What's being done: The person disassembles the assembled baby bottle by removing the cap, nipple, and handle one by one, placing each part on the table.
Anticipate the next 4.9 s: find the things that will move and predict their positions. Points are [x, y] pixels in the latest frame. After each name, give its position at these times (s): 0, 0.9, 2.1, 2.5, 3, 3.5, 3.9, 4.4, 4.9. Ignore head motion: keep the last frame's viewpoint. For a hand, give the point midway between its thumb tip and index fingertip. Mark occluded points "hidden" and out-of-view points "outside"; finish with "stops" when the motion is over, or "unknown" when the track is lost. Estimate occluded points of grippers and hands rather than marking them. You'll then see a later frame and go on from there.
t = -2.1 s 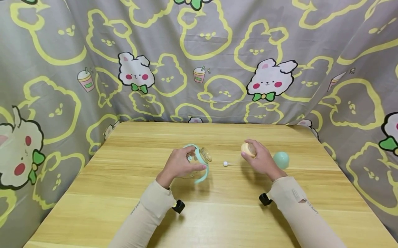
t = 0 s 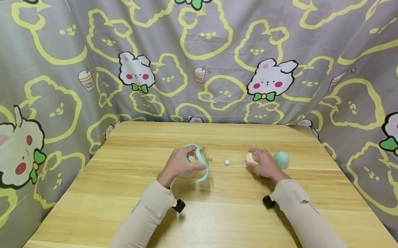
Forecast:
right hand: [249, 157] [250, 157] [251, 155] [252, 153] [253, 153] [254, 153] stops

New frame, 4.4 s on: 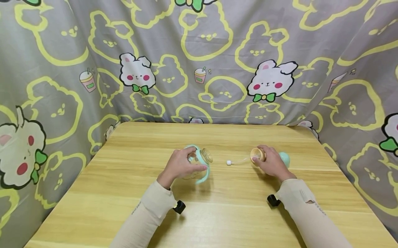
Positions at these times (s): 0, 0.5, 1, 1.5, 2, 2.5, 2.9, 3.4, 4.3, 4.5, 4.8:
right hand: [257, 154] [257, 153] [259, 153] [260, 150] [255, 148] [237, 156] [226, 164] [215, 169] [211, 168] stops

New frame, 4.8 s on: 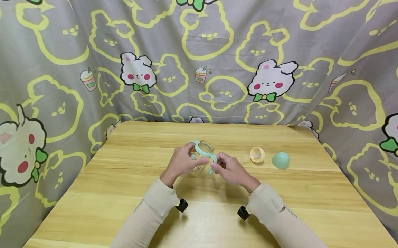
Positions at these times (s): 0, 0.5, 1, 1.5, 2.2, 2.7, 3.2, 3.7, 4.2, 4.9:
right hand: [212, 166] [213, 165] [214, 164] [214, 163] [214, 162] [216, 160] stops

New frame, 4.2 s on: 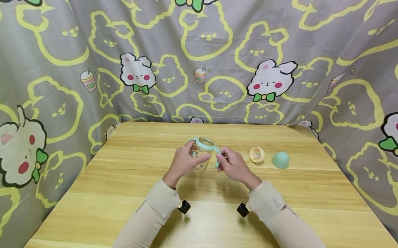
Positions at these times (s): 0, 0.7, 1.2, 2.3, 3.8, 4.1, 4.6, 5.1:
clear baby bottle body: [201, 156] [202, 156] [202, 157] [202, 159] [194, 159] stops
mint green bottle handle ring: [206, 145] [207, 146] [206, 145] [214, 137] [216, 138] [217, 139] [215, 143] [214, 145]
left hand: [206, 150] [208, 152] [207, 152] [207, 154] [198, 154] stops
right hand: [217, 158] [215, 158] [216, 156] [224, 149] [224, 151] [223, 152] [221, 154] [221, 157]

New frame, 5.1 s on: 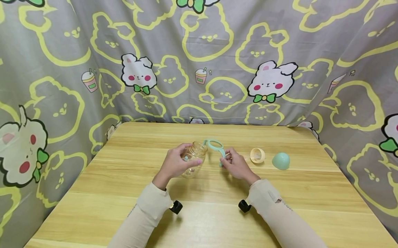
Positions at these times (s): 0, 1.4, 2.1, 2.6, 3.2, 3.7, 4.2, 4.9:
clear baby bottle body: [194, 158] [195, 159] [194, 159] [194, 159] [194, 159] [195, 159] [191, 159] [185, 158]
mint green bottle handle ring: [215, 145] [214, 151] [213, 154] stops
left hand: [197, 154] [199, 154] [199, 155] [198, 154] [198, 155] [198, 155] [196, 155] [188, 153]
right hand: [222, 158] [220, 161] [219, 162] [218, 163] [218, 164] [227, 161] [240, 153] [279, 148]

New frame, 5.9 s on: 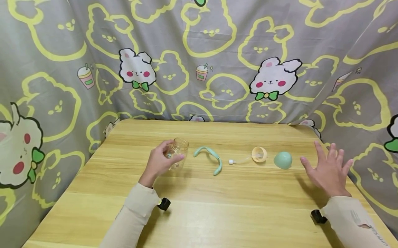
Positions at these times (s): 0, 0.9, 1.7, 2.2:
clear baby bottle body: [177, 154] [175, 149] [172, 149] [170, 148]
left hand: [179, 148] [175, 144] [172, 143] [171, 143]

